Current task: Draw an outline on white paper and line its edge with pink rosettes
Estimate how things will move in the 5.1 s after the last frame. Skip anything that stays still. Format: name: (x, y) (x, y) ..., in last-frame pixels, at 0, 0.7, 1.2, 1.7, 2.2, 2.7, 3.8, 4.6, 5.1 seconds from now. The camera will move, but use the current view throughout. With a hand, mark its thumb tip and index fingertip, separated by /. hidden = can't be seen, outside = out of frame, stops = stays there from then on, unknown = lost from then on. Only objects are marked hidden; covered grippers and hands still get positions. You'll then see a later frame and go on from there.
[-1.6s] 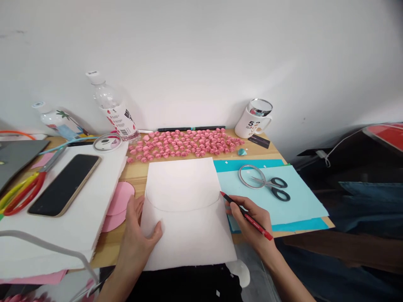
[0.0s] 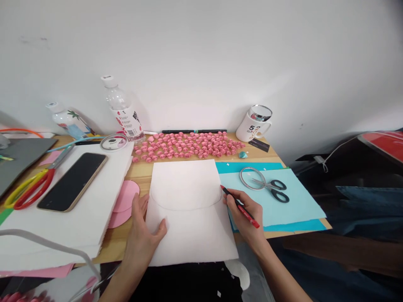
red and black pen: (240, 206) (234, 179) (235, 180) (236, 179) (236, 180) (240, 190) (207, 243) (205, 237) (205, 239)
right hand: (228, 197)/(226, 192) (224, 173)/(222, 167) (224, 170)/(220, 166) (222, 169)/(217, 170) (221, 171)/(217, 172) (224, 179)/(219, 180) (187, 230)/(182, 221) (189, 224)/(184, 216) (189, 226)/(183, 217)

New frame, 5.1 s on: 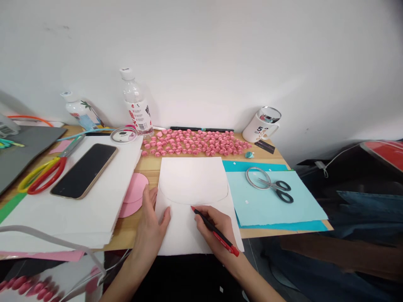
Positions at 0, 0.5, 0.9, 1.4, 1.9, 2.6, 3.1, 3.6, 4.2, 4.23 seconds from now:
red and black pen: (214, 231) (217, 244) (218, 261) (220, 268) (229, 227) (230, 228) (230, 230) (233, 241) (246, 267) (247, 268)
right hand: (198, 218)/(192, 210) (199, 231)/(192, 221) (198, 247)/(190, 237) (197, 260)/(188, 254) (211, 214)/(205, 207) (212, 213)/(206, 207) (213, 217)/(206, 210) (215, 225)/(208, 219) (222, 248)/(214, 241) (223, 250)/(215, 242)

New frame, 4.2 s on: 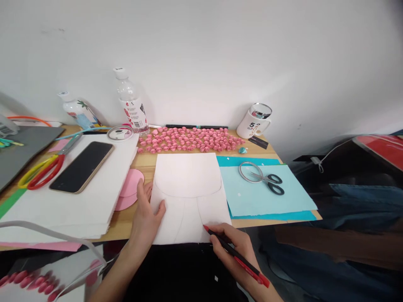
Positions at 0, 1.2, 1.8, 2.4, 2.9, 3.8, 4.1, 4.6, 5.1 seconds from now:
red and black pen: (236, 254) (248, 241) (254, 256) (247, 187) (248, 190) (248, 190) (248, 190) (255, 187) (243, 187)
white paper sheet with drawn outline: (189, 196) (188, 198) (180, 189) (173, 171) (184, 200) (182, 200) (185, 197) stops
left hand: (163, 200)/(142, 178) (163, 202)/(139, 179) (137, 202)/(140, 191) (136, 185)/(139, 179) (155, 192)/(149, 180) (153, 189)/(146, 174) (149, 190)/(135, 173) (150, 193)/(138, 174) (150, 194)/(140, 175)
right hand: (213, 238)/(206, 231) (232, 232)/(221, 238) (237, 241)/(229, 252) (256, 185)/(249, 182) (223, 184)/(219, 184) (207, 193)/(200, 182) (237, 190)/(226, 181) (248, 186)/(244, 177) (239, 183)/(237, 182)

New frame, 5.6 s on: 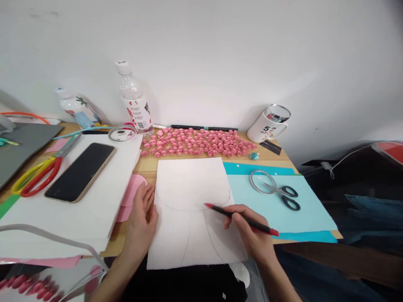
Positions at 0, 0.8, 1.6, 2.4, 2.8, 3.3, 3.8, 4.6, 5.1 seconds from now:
red and black pen: (241, 219) (196, 226) (177, 217) (218, 247) (251, 246) (254, 230) (249, 224) (207, 264) (169, 210)
left hand: (156, 205)/(146, 183) (157, 205)/(144, 182) (158, 206)/(147, 181) (158, 206)/(147, 180) (158, 206)/(147, 179) (157, 206)/(147, 180) (156, 206)/(148, 181) (155, 207)/(140, 181) (156, 208)/(138, 182)
right hand: (231, 214)/(225, 211) (186, 229)/(181, 224) (172, 223)/(165, 211) (212, 248)/(203, 236) (243, 245)/(234, 231) (246, 228)/(243, 214) (242, 224)/(239, 210) (201, 265)/(193, 249) (165, 213)/(159, 203)

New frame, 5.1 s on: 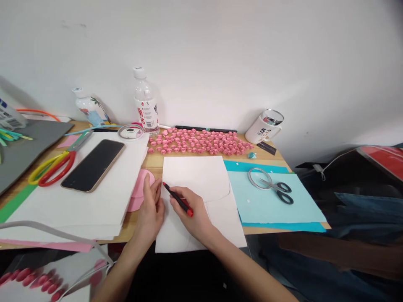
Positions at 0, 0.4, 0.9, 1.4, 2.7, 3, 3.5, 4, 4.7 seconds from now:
red and black pen: (178, 198) (178, 201) (192, 222) (236, 235) (252, 215) (252, 221) (250, 239) (196, 226) (179, 200)
right hand: (173, 201)/(168, 192) (174, 204)/(168, 195) (189, 226)/(181, 216) (233, 238)/(224, 227) (246, 213)/(242, 203) (246, 221)/(242, 208) (243, 237)/(238, 223) (189, 228)/(184, 217) (174, 200)/(170, 194)

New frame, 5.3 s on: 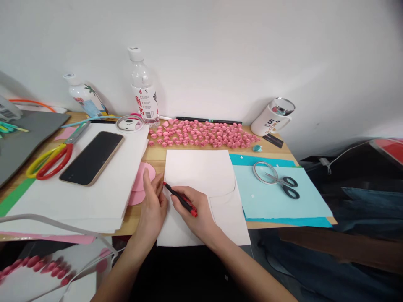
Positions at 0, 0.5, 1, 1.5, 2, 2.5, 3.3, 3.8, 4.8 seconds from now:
red and black pen: (180, 198) (183, 205) (194, 217) (216, 227) (239, 230) (255, 227) (260, 215) (257, 206) (264, 216)
right hand: (174, 198)/(169, 192) (177, 205)/(170, 198) (189, 218)/(181, 209) (210, 228)/(202, 219) (232, 231)/(224, 223) (248, 226)/(239, 216) (254, 213)/(249, 203) (251, 202)/(248, 194) (255, 211)/(252, 201)

